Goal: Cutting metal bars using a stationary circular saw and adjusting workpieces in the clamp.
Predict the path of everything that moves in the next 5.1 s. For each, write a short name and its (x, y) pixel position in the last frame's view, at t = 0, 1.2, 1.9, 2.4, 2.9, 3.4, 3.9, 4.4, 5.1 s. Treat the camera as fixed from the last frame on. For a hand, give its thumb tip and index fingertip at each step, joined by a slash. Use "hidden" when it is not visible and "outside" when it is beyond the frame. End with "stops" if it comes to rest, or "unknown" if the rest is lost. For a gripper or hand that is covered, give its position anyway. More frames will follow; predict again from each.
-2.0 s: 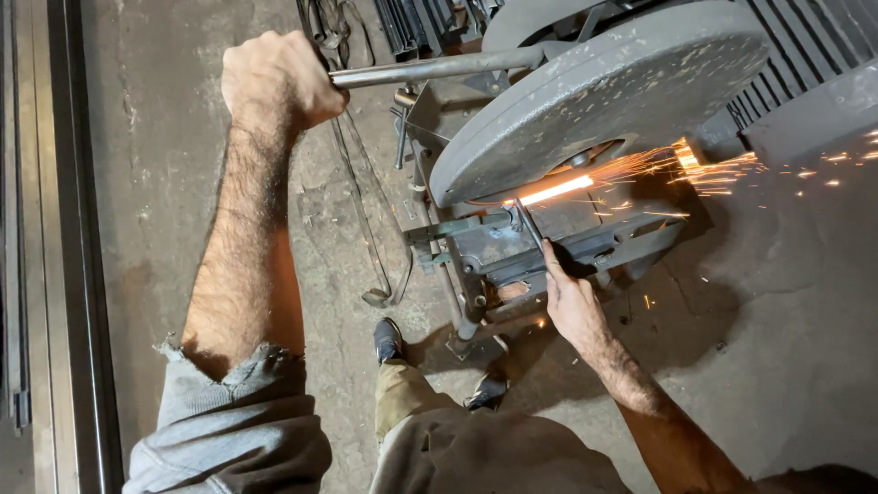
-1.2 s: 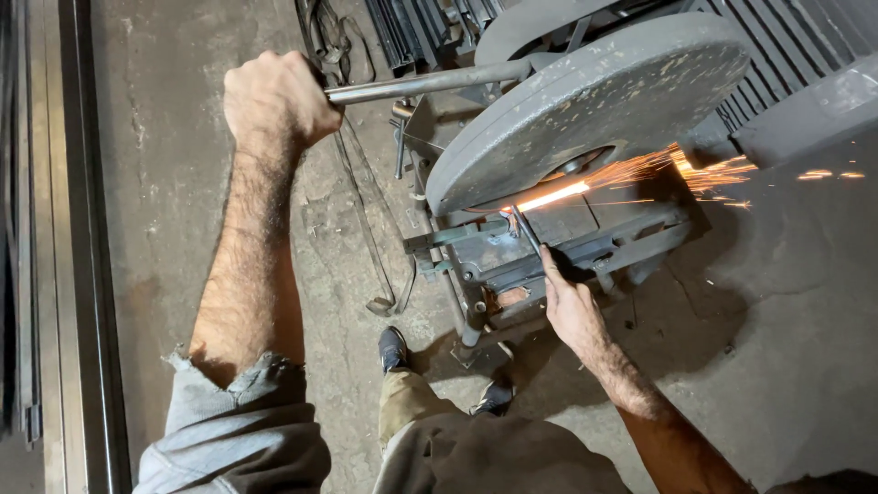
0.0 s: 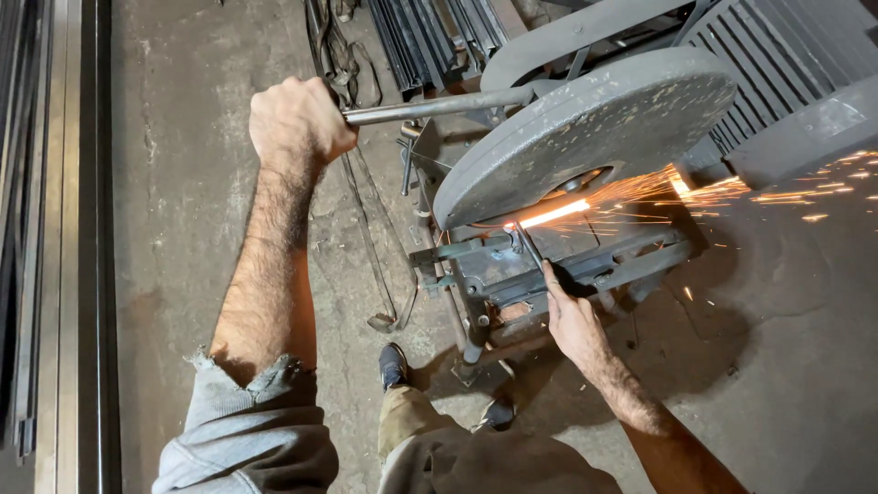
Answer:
pivoting circular saw head with lever: (583, 141) (582, 147) (605, 135) (632, 133) (663, 131) (700, 128) stops
short dark metal rod: (536, 255) (538, 257) (546, 261) (572, 349) (468, 384) (377, 316) (320, 306) (284, 201) (338, 185)
left hand: (332, 123)/(310, 127) (342, 123)/(317, 132) (336, 78)/(324, 78) unknown
right hand: (549, 298)/(547, 260) (550, 294)/(549, 256) (560, 302)/(564, 264) (561, 379)/(581, 367) (439, 397)/(460, 399) (342, 330)/(356, 329) (287, 319)/(293, 320) (250, 203)/(264, 205) (315, 188)/(306, 189)

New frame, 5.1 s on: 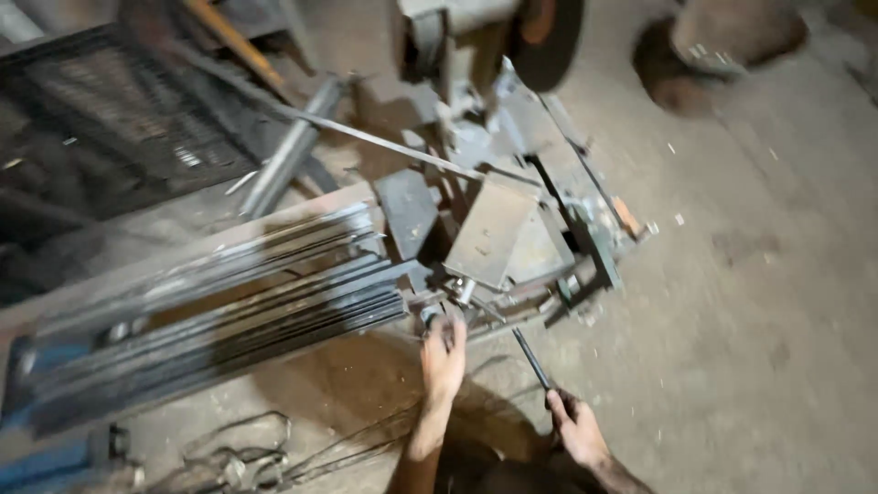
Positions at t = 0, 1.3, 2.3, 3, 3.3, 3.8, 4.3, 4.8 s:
short dark metal rod: (536, 368) (490, 356) (527, 358) (478, 366) (466, 343) (413, 378) (488, 342) (484, 338)
left hand: (460, 324)/(455, 319) (413, 382)/(403, 376) (407, 413)/(402, 404) (366, 431)/(363, 422) (316, 410)/(315, 399) (291, 415)/(292, 406) (287, 411)/(289, 402) (304, 402)/(310, 389)
right hand: (550, 394)/(546, 412) (486, 376)/(472, 386) (512, 373)/(501, 383) (480, 369)/(468, 380) (463, 367)/(446, 381) (458, 375)/(442, 390) (468, 362)/(466, 370) (468, 360)/(465, 369)

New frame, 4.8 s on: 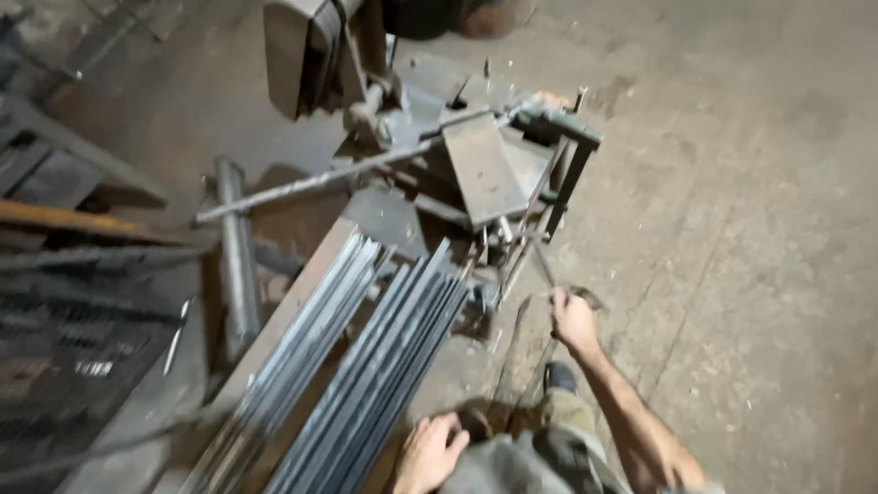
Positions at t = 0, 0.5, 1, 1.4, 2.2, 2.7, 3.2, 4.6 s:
short dark metal rod: (546, 272) (529, 326) (531, 276) (525, 287) (534, 307) (538, 366) (611, 321) (493, 166)
left hand: (465, 438)/(455, 426) (468, 435)/(459, 425) (474, 436)/(463, 418) (473, 444)/(463, 427) (474, 442)/(465, 430) (472, 440)/(463, 431) (522, 321)/(510, 300) (384, 203)/(375, 201)
right hand: (551, 296)/(549, 308) (538, 317)/(542, 329) (541, 296)/(546, 312) (536, 301)/(538, 311) (547, 296)/(555, 321) (539, 319)/(545, 327) (621, 338)/(611, 355) (528, 175)/(534, 162)

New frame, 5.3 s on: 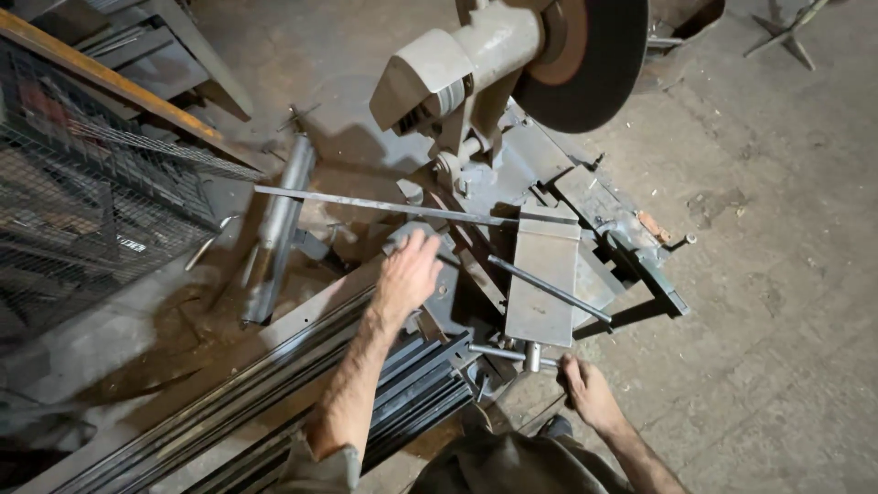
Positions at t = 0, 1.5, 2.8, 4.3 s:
long steel bar: (412, 210) (405, 210) (356, 170) (274, 354)
left hand: (440, 265)/(433, 247) (447, 232)/(449, 208) (435, 197)/(434, 194) (313, 348)/(311, 339)
right hand: (567, 358)/(562, 379) (504, 391)/(513, 377) (491, 352)/(498, 347) (492, 353)/(484, 327)

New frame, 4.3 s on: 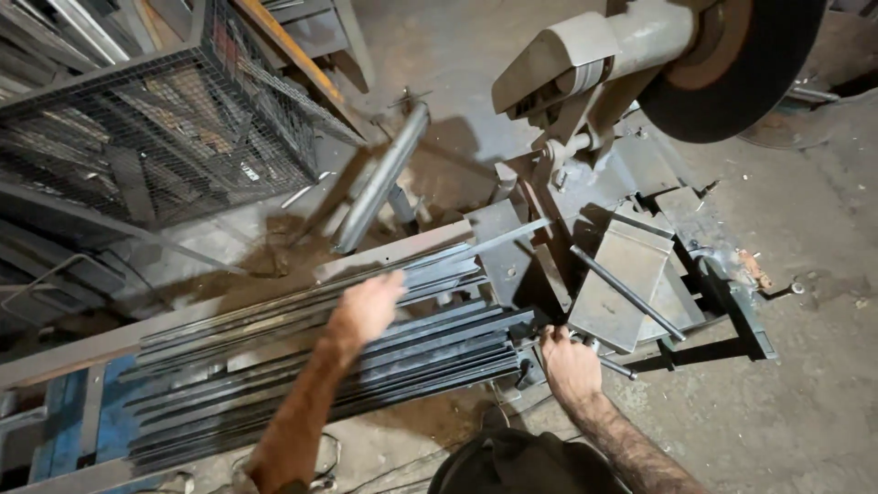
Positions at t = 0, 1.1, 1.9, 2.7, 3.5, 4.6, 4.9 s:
long steel bar: (370, 285) (326, 300) (326, 300) hidden hidden hidden hidden
long steel bar: hidden (341, 370) (480, 318) (556, 194) (478, 175) (509, 187) (520, 188)
left hand: (398, 294)/(398, 286) (420, 360)/(415, 346) (541, 323)/(520, 320) (605, 219)/(611, 221) (570, 211)/(552, 207) (587, 215)/(585, 206) (594, 215)/(598, 212)

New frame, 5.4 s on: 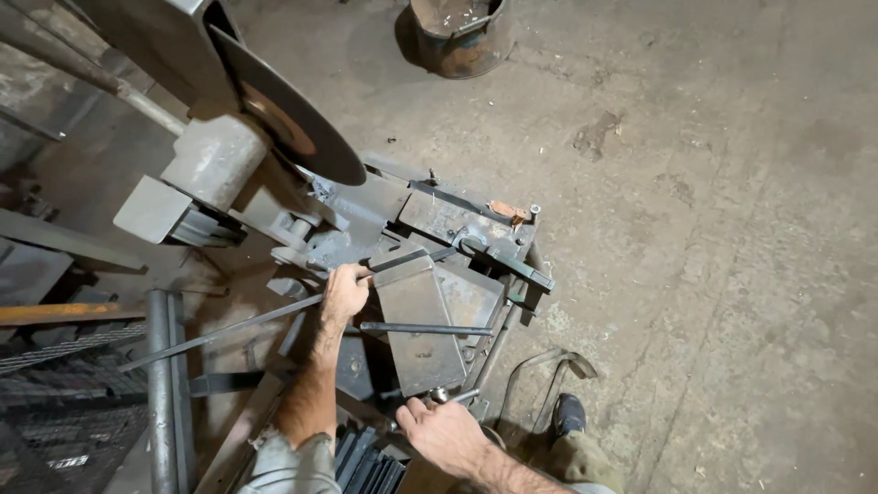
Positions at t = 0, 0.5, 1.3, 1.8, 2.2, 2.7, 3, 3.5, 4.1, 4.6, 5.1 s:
long steel bar: (299, 306) (306, 300) (322, 298) (327, 294) (321, 301) (325, 297) (324, 297) (313, 300) (312, 302) (309, 303) (291, 307)
steel vise T-handle: (439, 408) (448, 403) (458, 415) (454, 414) (462, 404) (448, 409) (455, 416) (447, 405) (457, 400) (462, 395) (456, 391)
left hand: (365, 279)/(371, 271) (365, 276)/(370, 271) (369, 279)/(372, 275) (371, 281)/(373, 276) (369, 285)/(369, 278) (376, 280)/(378, 272) (375, 281)/(372, 277) (371, 277)/(373, 273) (375, 274)/(380, 268) (375, 273)/(381, 266) (410, 376)/(407, 391)
right hand: (415, 431)/(416, 422) (467, 388)/(467, 391) (466, 389)/(467, 400) (466, 402)/(468, 395) (450, 422)/(458, 392) (461, 402)/(451, 414) (462, 391)/(446, 419) (445, 420)/(464, 397) (462, 384)/(448, 403) (466, 377)/(439, 398) (474, 375)/(471, 396)

